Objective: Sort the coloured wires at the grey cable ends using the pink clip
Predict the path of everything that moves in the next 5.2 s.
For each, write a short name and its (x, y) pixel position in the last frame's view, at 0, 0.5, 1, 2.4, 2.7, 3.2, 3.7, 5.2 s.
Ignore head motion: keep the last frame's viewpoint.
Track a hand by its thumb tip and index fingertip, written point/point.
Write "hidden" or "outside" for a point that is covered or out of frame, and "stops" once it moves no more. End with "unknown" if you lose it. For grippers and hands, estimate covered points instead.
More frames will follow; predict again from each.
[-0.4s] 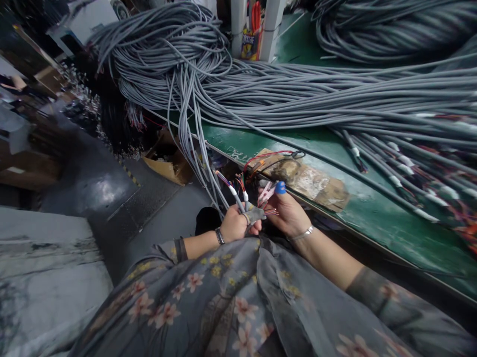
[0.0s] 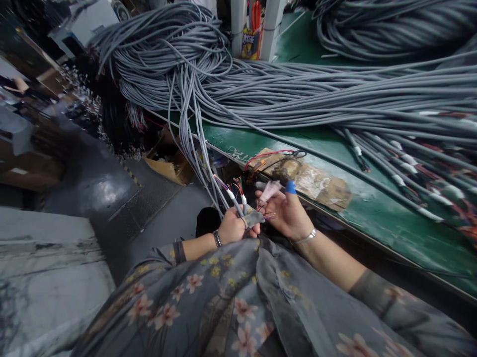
left hand: (266, 213)/(254, 223) (263, 206)/(252, 214) (264, 204)/(253, 213) (265, 207)/(255, 211) (263, 204)/(253, 210) (262, 204)/(252, 212) (261, 209)/(253, 217) (257, 213)/(249, 221)
right hand: (284, 178)/(264, 191) (282, 183)/(266, 195) (276, 180)/(265, 190) (282, 184)/(268, 194) (277, 180)/(261, 188) (275, 179)/(265, 186) (278, 178)/(267, 192) (274, 205)/(264, 207)

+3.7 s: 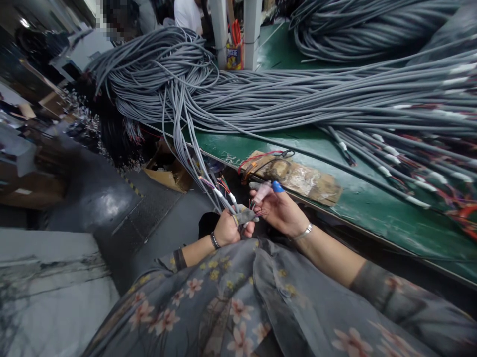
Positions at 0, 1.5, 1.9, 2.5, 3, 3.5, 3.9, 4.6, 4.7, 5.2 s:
bunch of grey cables with coloured wire ends: (227, 204) (228, 210) (235, 214) (238, 212) (243, 215) (232, 213) (231, 212) (231, 210) (229, 209) (232, 201)
left hand: (254, 211)/(249, 219) (252, 215)/(247, 224) (264, 222)/(251, 229) (262, 220)/(253, 231) (268, 225)/(255, 233) (256, 219)/(247, 233) (255, 220)/(248, 229) (254, 215)/(245, 226) (254, 214)/(245, 225) (257, 203)/(250, 213)
right hand: (269, 179)/(260, 193) (268, 205)/(260, 209) (250, 220)/(255, 219) (254, 211)/(258, 214) (251, 220)/(258, 221) (255, 220)/(258, 218) (260, 206)/(263, 209) (256, 209)/(266, 214) (264, 200)/(270, 206) (271, 185)/(263, 200)

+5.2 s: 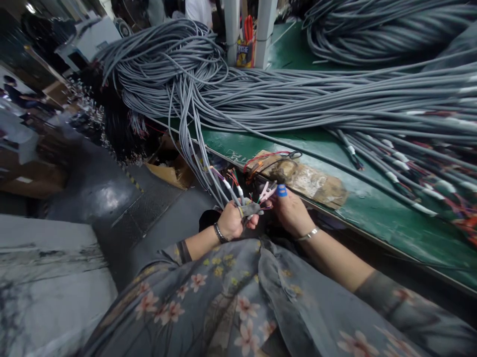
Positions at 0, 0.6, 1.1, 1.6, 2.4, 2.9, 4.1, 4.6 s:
bunch of grey cables with coloured wire ends: (236, 198) (235, 201) (234, 201) (237, 200) (250, 212) (240, 208) (244, 209) (232, 206)
left hand: (261, 201)/(254, 212) (261, 209)/(252, 216) (260, 204)/(254, 216) (263, 203)/(255, 214) (273, 229)/(257, 233) (262, 214)/(253, 223) (268, 220)/(255, 222) (256, 209)/(247, 220)
right hand: (277, 184)/(267, 199) (277, 178)/(263, 194) (269, 182)/(264, 192) (269, 181)/(261, 190) (251, 221)/(257, 222) (257, 217)/(263, 218) (253, 219)/(258, 215) (258, 222)/(265, 224)

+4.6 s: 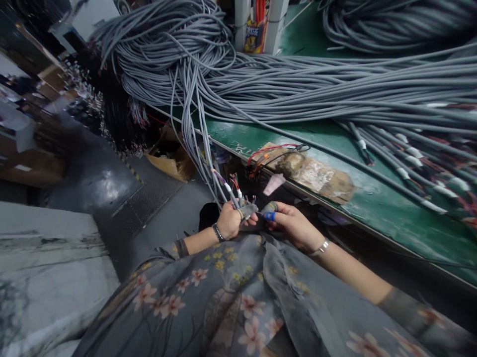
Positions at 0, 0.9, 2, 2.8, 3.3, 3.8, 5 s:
bunch of grey cables with coloured wire ends: (235, 198) (243, 202) (235, 191) (243, 188) (238, 191) (240, 189) (241, 199)
left hand: (260, 202)/(250, 213) (268, 210)/(255, 219) (262, 201)/(253, 205) (268, 196)/(259, 204) (266, 196)/(256, 205) (264, 192)/(255, 203) (265, 204)/(255, 214)
right hand: (261, 215)/(267, 217) (256, 207)/(263, 212) (285, 176)/(273, 192) (282, 172)/(268, 186) (276, 176)/(266, 185) (279, 171)/(268, 186) (261, 207)/(266, 209)

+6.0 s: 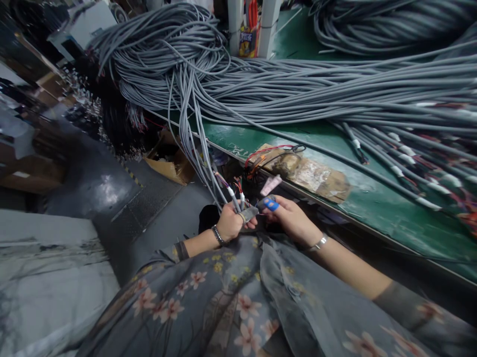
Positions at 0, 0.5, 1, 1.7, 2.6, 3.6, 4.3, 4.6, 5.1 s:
bunch of grey cables with coloured wire ends: (237, 201) (245, 204) (236, 194) (243, 189) (235, 191) (244, 199) (243, 204) (239, 202) (238, 203)
left hand: (262, 206)/(251, 214) (269, 215)/(256, 220) (261, 202)/(252, 207) (267, 201)/(259, 204) (260, 195)/(250, 201) (267, 206)/(256, 215) (267, 214)/(257, 222) (261, 208)/(253, 219) (261, 207)/(252, 219)
right hand: (260, 200)/(264, 208) (256, 207)/(261, 211) (278, 180)/(270, 194) (276, 171)/(263, 186) (273, 176)/(262, 184) (267, 202)/(265, 207) (262, 200)/(267, 205) (259, 206)/(263, 209) (257, 208)/(263, 211)

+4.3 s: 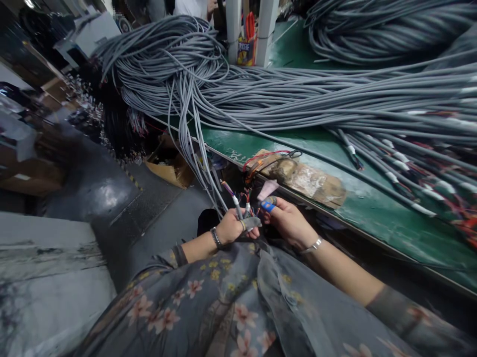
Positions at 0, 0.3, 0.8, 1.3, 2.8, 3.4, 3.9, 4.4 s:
bunch of grey cables with coloured wire ends: (241, 208) (237, 207) (236, 208) (230, 203) (234, 198) stops
left hand: (265, 219)/(255, 227) (259, 213)/(251, 224) (258, 212)/(250, 224) (255, 208)/(249, 215) (260, 200)/(256, 211) (260, 203)/(254, 213) (258, 194)/(253, 204) (259, 196)/(253, 207)
right hand: (259, 205)/(265, 210) (257, 211)/(261, 214) (254, 213)/(261, 216) (276, 189)/(268, 202) (278, 181)/(263, 191) (280, 176)/(262, 189) (271, 181)/(263, 188) (274, 178)/(258, 189)

